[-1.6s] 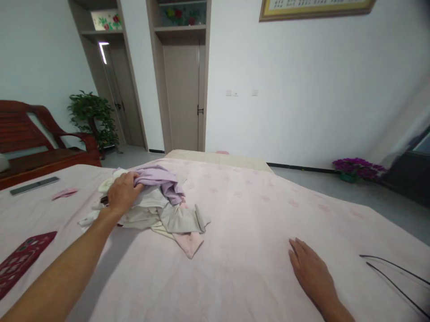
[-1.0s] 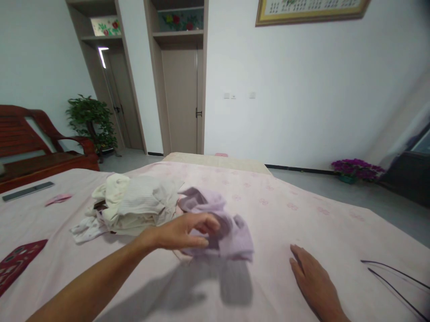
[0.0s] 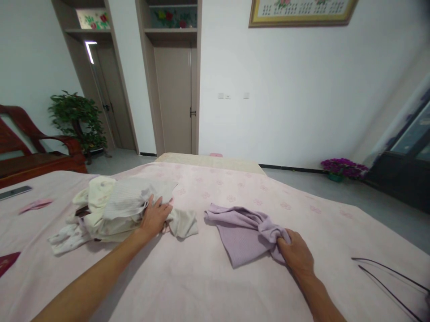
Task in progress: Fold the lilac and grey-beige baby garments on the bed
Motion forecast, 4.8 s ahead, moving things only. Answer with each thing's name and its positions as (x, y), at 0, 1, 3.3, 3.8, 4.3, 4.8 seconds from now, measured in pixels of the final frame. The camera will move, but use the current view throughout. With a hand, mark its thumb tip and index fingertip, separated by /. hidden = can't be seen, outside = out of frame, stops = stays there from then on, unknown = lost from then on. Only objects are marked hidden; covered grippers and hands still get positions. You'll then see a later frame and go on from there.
lilac long-sleeved baby shirt: (247, 233) (234, 250) (239, 223) (232, 223) (232, 227) (228, 231)
grey-beige baby garment: (133, 206) (122, 200) (122, 200) (124, 201) (127, 202) (127, 202)
left hand: (164, 215)/(174, 209) (223, 253)/(228, 230) unknown
right hand: (280, 234)/(279, 231) (243, 246)/(236, 243) (274, 174)/(276, 170) (260, 265)/(246, 252) (265, 250)/(258, 245) (275, 247)/(266, 234)

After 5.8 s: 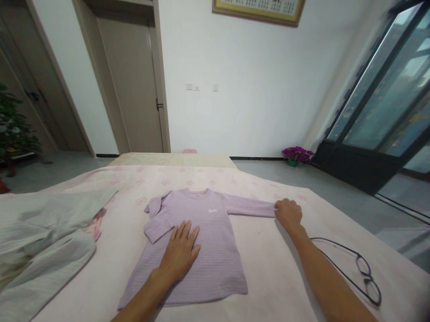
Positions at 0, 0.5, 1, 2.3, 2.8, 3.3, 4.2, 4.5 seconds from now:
lilac long-sleeved baby shirt: (202, 240) (192, 235) stops
left hand: (197, 245)/(199, 228) (216, 291)/(225, 267) (231, 297)/(232, 293) (113, 191)/(119, 187) (147, 202)/(149, 203) unknown
right hand: (279, 206)/(277, 207) (224, 195)/(226, 192) (225, 190)/(225, 190) (210, 211)/(213, 201) stops

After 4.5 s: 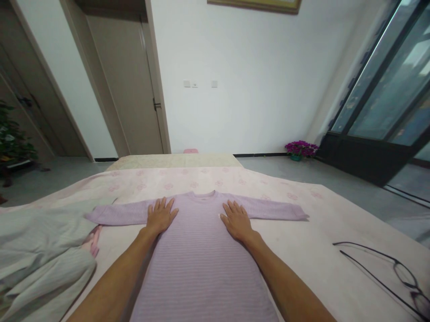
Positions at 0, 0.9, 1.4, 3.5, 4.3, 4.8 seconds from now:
lilac long-sleeved baby shirt: (200, 249) (200, 249) (207, 253) (207, 252) (208, 256) (208, 256)
left hand: (177, 209)/(172, 200) (178, 251)/(179, 233) (189, 288)/(190, 257) (189, 285)/(192, 256) (188, 285)/(191, 255) unknown
right hand: (222, 215)/(224, 204) (265, 279)/(258, 255) (273, 307)/(259, 284) (273, 204)/(278, 200) (234, 203)/(233, 195) (255, 203)/(259, 196)

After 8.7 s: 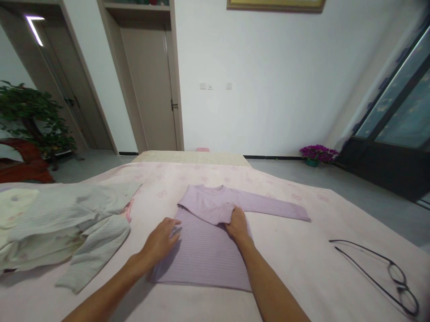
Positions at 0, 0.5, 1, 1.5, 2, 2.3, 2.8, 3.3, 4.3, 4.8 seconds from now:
lilac long-sleeved baby shirt: (205, 234) (206, 237) (217, 237) (218, 239) (220, 228) (220, 229) (218, 230) (218, 231) (222, 237) (222, 236)
left hand: (179, 234)/(182, 227) (165, 255)/(164, 254) (190, 257)/(195, 252) (194, 203)/(198, 206) unknown
right hand: (226, 216)/(225, 208) (224, 214)/(224, 215) (235, 201)/(233, 200) (223, 210)/(213, 202) (195, 257)/(189, 258) (194, 266)/(186, 265) (195, 271)/(186, 263) (191, 282)/(180, 270) (254, 207)/(253, 203) (297, 214)/(305, 211)

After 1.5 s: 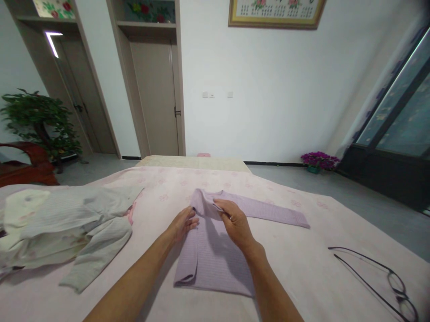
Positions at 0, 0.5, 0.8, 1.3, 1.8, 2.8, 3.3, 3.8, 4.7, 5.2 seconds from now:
lilac long-sleeved baby shirt: (216, 241) (219, 231) (219, 233) (217, 233) (217, 234) (221, 241) (222, 241) (222, 240) (217, 241) (208, 236)
right hand: (221, 213)/(212, 205) (194, 259)/(188, 259) (193, 268)/(185, 266) (194, 272)/(185, 265) (189, 283)/(179, 271) (252, 212)/(252, 208) (295, 219)/(304, 217) (272, 205)/(271, 203) (249, 255)/(247, 233) (218, 247)/(220, 250)

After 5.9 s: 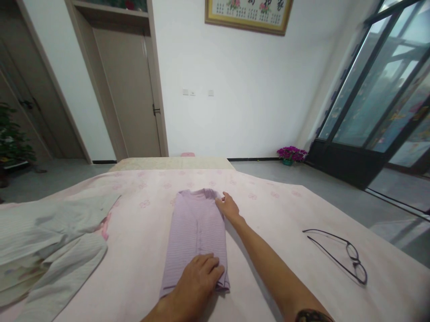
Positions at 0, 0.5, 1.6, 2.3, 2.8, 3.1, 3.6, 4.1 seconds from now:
lilac long-sleeved baby shirt: (198, 234) (196, 235) (195, 239) (194, 237) (194, 235) (195, 239) (195, 240) (194, 223)
left hand: (214, 278)/(225, 269) (225, 279)/(226, 270) (182, 256)/(188, 251) (188, 288)/(190, 281) (191, 280)/(192, 284) (170, 238)/(173, 237) (182, 204)/(180, 205) (180, 193)/(178, 190)

